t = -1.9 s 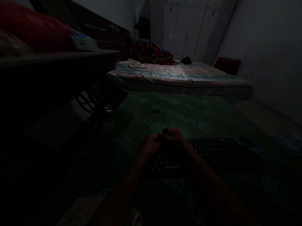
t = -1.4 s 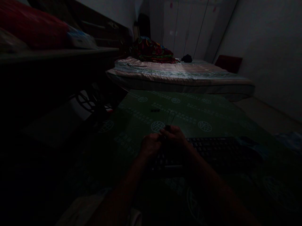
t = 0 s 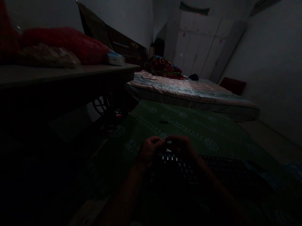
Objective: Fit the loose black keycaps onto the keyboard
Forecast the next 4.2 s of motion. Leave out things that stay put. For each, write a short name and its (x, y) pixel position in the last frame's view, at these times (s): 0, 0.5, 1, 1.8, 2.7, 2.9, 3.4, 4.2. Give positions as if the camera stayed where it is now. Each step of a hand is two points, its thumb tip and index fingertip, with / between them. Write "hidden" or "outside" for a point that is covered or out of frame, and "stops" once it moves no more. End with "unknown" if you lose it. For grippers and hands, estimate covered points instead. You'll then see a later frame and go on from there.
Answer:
keycap puller tool: hidden hidden hidden hidden (195, 124) (202, 137) (196, 145) (195, 147)
black keycap: (168, 141) (173, 125) (169, 123) stops
left hand: (166, 141)/(162, 142) (155, 139)/(155, 142) (154, 141)/(154, 144) (155, 142)/(155, 145) (160, 141)/(159, 143) (167, 147)/(168, 146) (177, 154)/(178, 155) (180, 150)/(178, 148)
right hand: (166, 146)/(164, 145) (172, 126)/(172, 127) (170, 125)/(168, 125) (170, 125)/(168, 124) (192, 117)/(188, 126) (203, 128)/(196, 136) (200, 137)/(196, 142) (195, 141)/(193, 151)

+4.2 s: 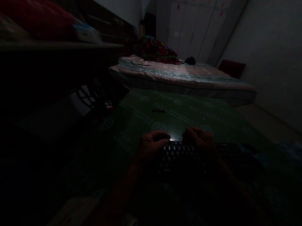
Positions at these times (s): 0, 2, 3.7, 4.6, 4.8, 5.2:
black keycap: (168, 136) (167, 113) hidden (167, 111) stops
left hand: (170, 140)/(169, 138) (149, 135)/(149, 135) (150, 136)/(150, 135) (163, 143)/(166, 144) (165, 143)/(166, 145) (172, 145)/(176, 142)
right hand: (186, 130)/(185, 140) (168, 115)/(167, 115) unknown

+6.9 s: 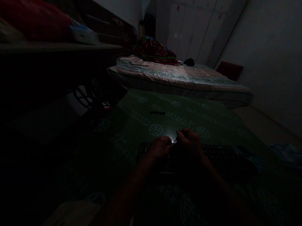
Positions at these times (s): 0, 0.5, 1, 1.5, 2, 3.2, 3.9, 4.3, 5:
keycap puller tool: (177, 138) (177, 139) (178, 138) (183, 135) (183, 135) (185, 130) (183, 132) stops
left hand: (169, 147)/(172, 148) (169, 147)/(171, 148) (169, 147)/(171, 148) (170, 147)/(172, 147) (173, 140)/(173, 136) (168, 137)/(170, 137) (168, 144)/(172, 145) (169, 144)/(174, 144) (170, 145)/(175, 143)
right hand: (178, 132)/(178, 137) (178, 133)/(177, 138) (177, 132)/(178, 137) (185, 126)/(183, 134) (179, 137)/(177, 135) (177, 136)/(178, 138) stops

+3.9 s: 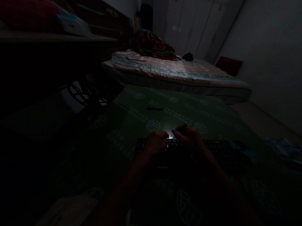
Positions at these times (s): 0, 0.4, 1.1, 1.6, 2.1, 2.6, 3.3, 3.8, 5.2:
keycap puller tool: (180, 128) (180, 128) (178, 128) (177, 128) (177, 129) (175, 131) (177, 129) (179, 128) (177, 134)
right hand: (174, 131)/(177, 137) (175, 131)/(178, 137) (173, 132)/(174, 136) (173, 132)/(174, 137) (172, 132)/(174, 137) (171, 134)/(172, 138) (171, 135)/(172, 139) (172, 134)/(173, 139) (165, 137)/(166, 139)

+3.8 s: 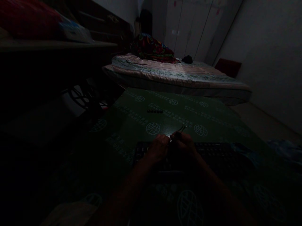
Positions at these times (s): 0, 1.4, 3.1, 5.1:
keycap puller tool: (179, 131) (177, 137) hidden hidden
black keycap: hidden (166, 141) (158, 137) hidden
left hand: (164, 146)/(169, 146) (167, 148)/(167, 145) (155, 138)/(156, 139) (138, 130)/(137, 132)
right hand: (172, 137)/(173, 142) (165, 140)/(165, 143) (161, 143)/(156, 142) unknown

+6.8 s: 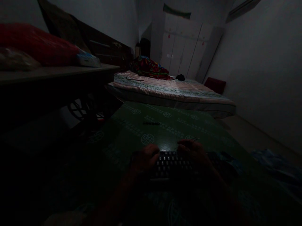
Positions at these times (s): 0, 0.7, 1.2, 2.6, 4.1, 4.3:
keycap puller tool: (189, 141) (184, 140) (183, 140) (177, 144) stops
left hand: (158, 155)/(160, 156) (164, 155)/(167, 155) (166, 154)/(169, 154) (162, 157)/(167, 157) (164, 156)/(167, 154) (164, 156)/(168, 155)
right hand: (179, 145)/(178, 145) (172, 143)/(173, 149) (173, 143)/(174, 149) (169, 146)/(172, 151) (166, 147)/(168, 150) (168, 146)/(169, 151)

